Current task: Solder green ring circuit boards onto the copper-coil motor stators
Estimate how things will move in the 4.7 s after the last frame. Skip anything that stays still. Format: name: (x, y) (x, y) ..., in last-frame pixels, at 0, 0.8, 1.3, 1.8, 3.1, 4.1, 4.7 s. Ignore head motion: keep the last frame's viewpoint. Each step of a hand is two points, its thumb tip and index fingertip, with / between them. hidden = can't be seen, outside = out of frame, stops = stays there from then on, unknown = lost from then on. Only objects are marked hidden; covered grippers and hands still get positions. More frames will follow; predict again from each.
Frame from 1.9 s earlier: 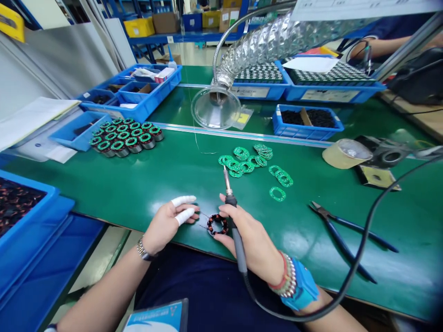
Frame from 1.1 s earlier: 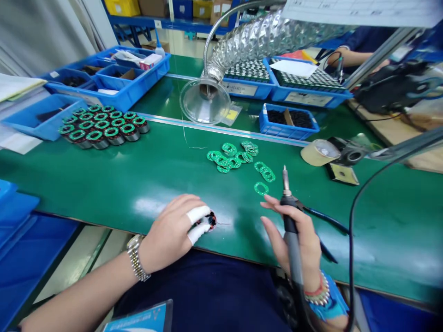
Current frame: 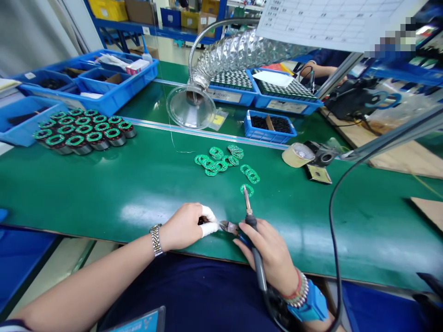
soldering iron: (254, 242) (251, 243) (269, 241) (257, 239) (242, 227) (229, 232) (305, 215)
copper-coil motor stator: (204, 221) (203, 221) (193, 226) (191, 231) (191, 236) stops
blue-handled wire cutters: (239, 234) (236, 234) (254, 230) (242, 229) (226, 217) (214, 222) (297, 204)
left hand: (217, 226)/(216, 230) (217, 226)/(216, 229) (188, 247)/(204, 243) (200, 216)/(196, 202) (202, 218)/(201, 207) (196, 219)/(194, 218) (182, 243)/(196, 241)
right hand: (242, 239)/(239, 226) (238, 239)/(233, 227) (251, 234)/(251, 219) (240, 231)/(237, 216) (228, 223)/(225, 211) (219, 227)/(212, 218) (288, 207)/(294, 198)

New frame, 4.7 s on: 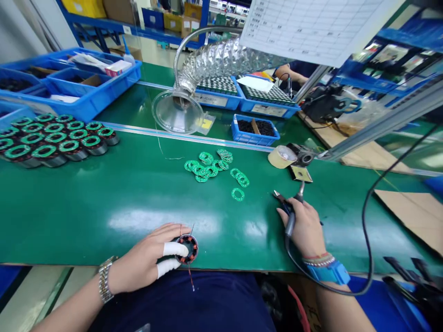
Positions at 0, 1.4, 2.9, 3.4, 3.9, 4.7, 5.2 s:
soldering iron: (293, 216) (221, 237) (257, 233) (259, 233) (261, 233) (245, 229) (235, 223)
copper-coil motor stator: (186, 249) (181, 240) (181, 233) (181, 232) (181, 233) (188, 232) (187, 232)
blue-handled wire cutters: (285, 206) (292, 212) stops
green ring circuit board: (237, 195) (203, 223) (208, 221) (208, 221) (208, 221) (221, 221) (208, 229)
left hand: (175, 259)/(190, 255) (182, 249)/(189, 222) (181, 242)/(192, 218) (180, 243)/(192, 218) (181, 242)/(192, 218) (194, 244)/(191, 218) (195, 245)/(191, 218)
right hand: (277, 209)/(282, 200) (209, 231)/(203, 224) (234, 231)/(228, 228) (235, 231)/(229, 228) (238, 231)/(232, 227) (226, 225)/(224, 215) (212, 239)/(215, 206)

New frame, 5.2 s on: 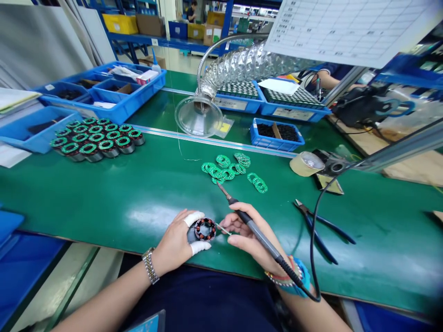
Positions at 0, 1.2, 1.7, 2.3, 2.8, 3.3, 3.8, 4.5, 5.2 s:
soldering iron: (253, 227) (226, 230) (226, 235) (227, 236) (223, 230) (224, 229) (227, 232) (221, 232) (221, 233)
green ring circuit board: (224, 230) (206, 228) (205, 229) (205, 229) (205, 229) (205, 230) (208, 232) (207, 230) (207, 228)
right hand: (229, 239)/(232, 208) (203, 239)/(209, 217) (204, 241)/(208, 219) (204, 241)/(209, 220) (202, 244)/(204, 217) (201, 243)/(209, 218) (206, 248)/(205, 222) (206, 243)/(203, 220) (205, 239)/(205, 218)

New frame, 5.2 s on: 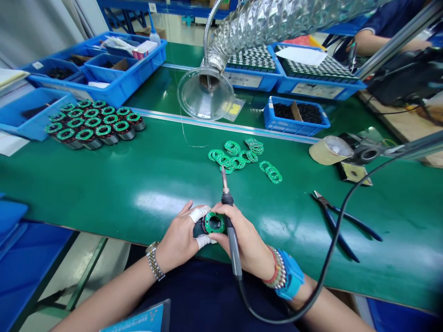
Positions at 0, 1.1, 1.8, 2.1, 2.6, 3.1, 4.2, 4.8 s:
soldering iron: (230, 229) (229, 232) (284, 254) (285, 249) (284, 246) (289, 226) (230, 237) (273, 262)
left hand: (214, 234)/(215, 208) (212, 220)/(204, 223) (208, 217)/(203, 222) (208, 217)/(203, 222) (206, 217)/(203, 221) (199, 221)/(200, 220) (203, 223)/(201, 226) (205, 220)/(200, 226)
right hand: (212, 234)/(212, 212) (218, 227)/(209, 215) (254, 240)/(246, 229) (249, 237)/(240, 230) (256, 231)/(249, 215) (264, 210)/(262, 201) (211, 233)/(212, 218) (245, 243)/(235, 231)

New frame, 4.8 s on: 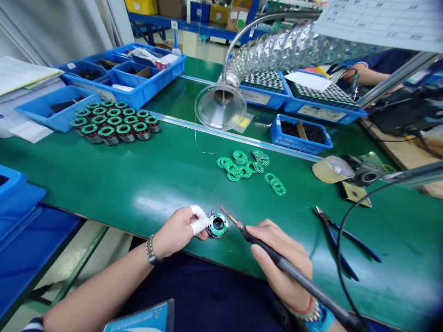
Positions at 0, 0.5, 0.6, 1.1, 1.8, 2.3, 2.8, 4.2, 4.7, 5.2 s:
soldering iron: (280, 262) (283, 254) (283, 253) (281, 254) (241, 239) (241, 240) (239, 240) (247, 242) (246, 244) (248, 240)
green ring circuit board: (218, 224) (218, 225) (218, 225) (218, 224) (217, 223) (218, 224) (219, 223) (225, 231) stops
left hand: (213, 220)/(208, 226) (211, 221)/(208, 226) (211, 221)/(208, 226) (212, 221)/(208, 225) (211, 219)/(207, 231) (202, 227)/(209, 220) (207, 237)/(215, 219) (210, 227)/(219, 226) (209, 234)/(218, 230) (208, 241)/(216, 229)
right hand: (253, 244)/(245, 231) (252, 240)/(242, 234) (253, 241)/(242, 234) (255, 241)/(247, 229) (219, 235)/(221, 218) (220, 236)/(222, 219) (220, 235)/(222, 220) (227, 244)/(229, 222) (226, 244)/(228, 224) (228, 243)/(232, 219)

